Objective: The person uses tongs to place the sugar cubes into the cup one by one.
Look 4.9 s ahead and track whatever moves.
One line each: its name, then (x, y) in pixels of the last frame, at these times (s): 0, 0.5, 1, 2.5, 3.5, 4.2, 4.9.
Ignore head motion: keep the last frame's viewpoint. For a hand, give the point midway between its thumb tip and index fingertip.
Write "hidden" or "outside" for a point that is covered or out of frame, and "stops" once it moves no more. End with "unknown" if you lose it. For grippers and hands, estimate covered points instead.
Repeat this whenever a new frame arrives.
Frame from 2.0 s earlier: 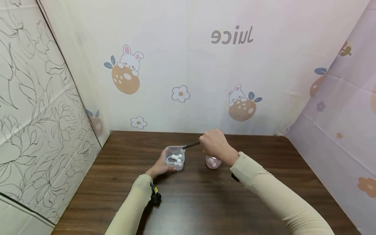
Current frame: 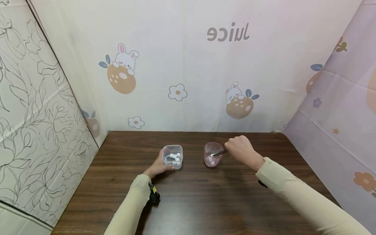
metal tongs: (221, 153) (220, 153) (220, 147) (181, 154) (177, 158) (178, 157) (181, 150)
right hand: (241, 149) (239, 149) (239, 149) (198, 151) (191, 153) (194, 153) (200, 147)

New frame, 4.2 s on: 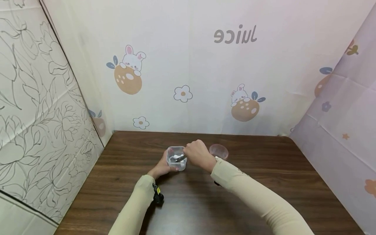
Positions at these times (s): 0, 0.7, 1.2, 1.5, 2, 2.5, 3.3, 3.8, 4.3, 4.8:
metal tongs: (182, 158) (185, 151) (193, 146) (201, 144) (214, 143) (225, 146) (223, 153) (223, 154) (225, 150) (223, 143)
white sugar cube: (176, 161) (177, 155) (185, 150) (192, 148) (204, 147) (215, 148) (215, 156) stops
right hand: (198, 155) (204, 149) (212, 150) (222, 145) (235, 145) (244, 148) (240, 157) (240, 158) (243, 153) (243, 146)

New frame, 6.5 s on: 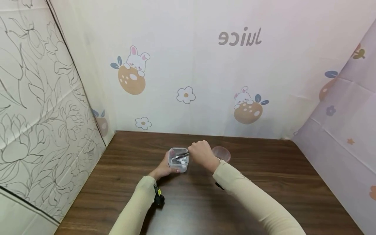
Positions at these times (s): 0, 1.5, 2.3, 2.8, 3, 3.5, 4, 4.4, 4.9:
metal tongs: (184, 155) (187, 154) (205, 149) (221, 149) (229, 150) (232, 155) (228, 158) (226, 157) (229, 153)
white sugar cube: hidden (178, 156) (194, 150) (209, 149) (216, 149) (222, 156) (222, 159) stops
right hand: (201, 156) (205, 158) (224, 152) (241, 154) (246, 155) (252, 161) (247, 154) (245, 155) (250, 157)

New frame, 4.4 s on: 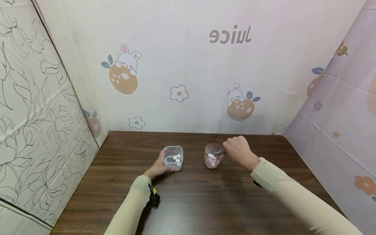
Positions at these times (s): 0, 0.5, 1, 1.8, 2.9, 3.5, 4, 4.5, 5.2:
metal tongs: (220, 153) (223, 149) (211, 147) (185, 152) (178, 156) (179, 154) (180, 152) (189, 148) (213, 143)
white sugar cube: hidden hidden hidden hidden (174, 158) (174, 157) (173, 154) (179, 149) (202, 145)
right hand: (238, 150) (243, 152) (233, 149) (203, 155) (192, 151) (194, 151) (197, 151) (208, 150) (235, 146)

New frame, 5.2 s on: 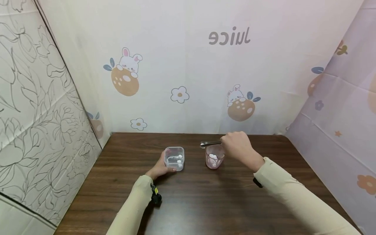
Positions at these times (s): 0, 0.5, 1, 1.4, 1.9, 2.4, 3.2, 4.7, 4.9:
metal tongs: (214, 143) (222, 149) (223, 155) (223, 155) (222, 155) (222, 146) (197, 148) (179, 158) (179, 159)
white sugar cube: (203, 145) (212, 149) (211, 155) (211, 155) (211, 156) (211, 156) hidden hidden hidden
right hand: (235, 146) (243, 153) (243, 159) (241, 159) (240, 159) (242, 151) (217, 148) (192, 153) (190, 153)

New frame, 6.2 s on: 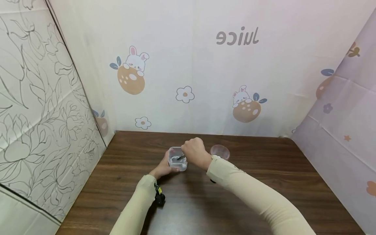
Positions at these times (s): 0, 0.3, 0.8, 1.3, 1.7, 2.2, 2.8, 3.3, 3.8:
metal tongs: (183, 157) (183, 154) (195, 148) (211, 144) (223, 145) (228, 152) (224, 155) (223, 156) (226, 147)
white sugar cube: (179, 159) (178, 156) (186, 150) (200, 145) (211, 145) (218, 152) (215, 156) stops
right hand: (196, 154) (200, 151) (213, 153) (234, 148) (247, 149) (249, 156) (242, 160) (242, 160) (246, 152)

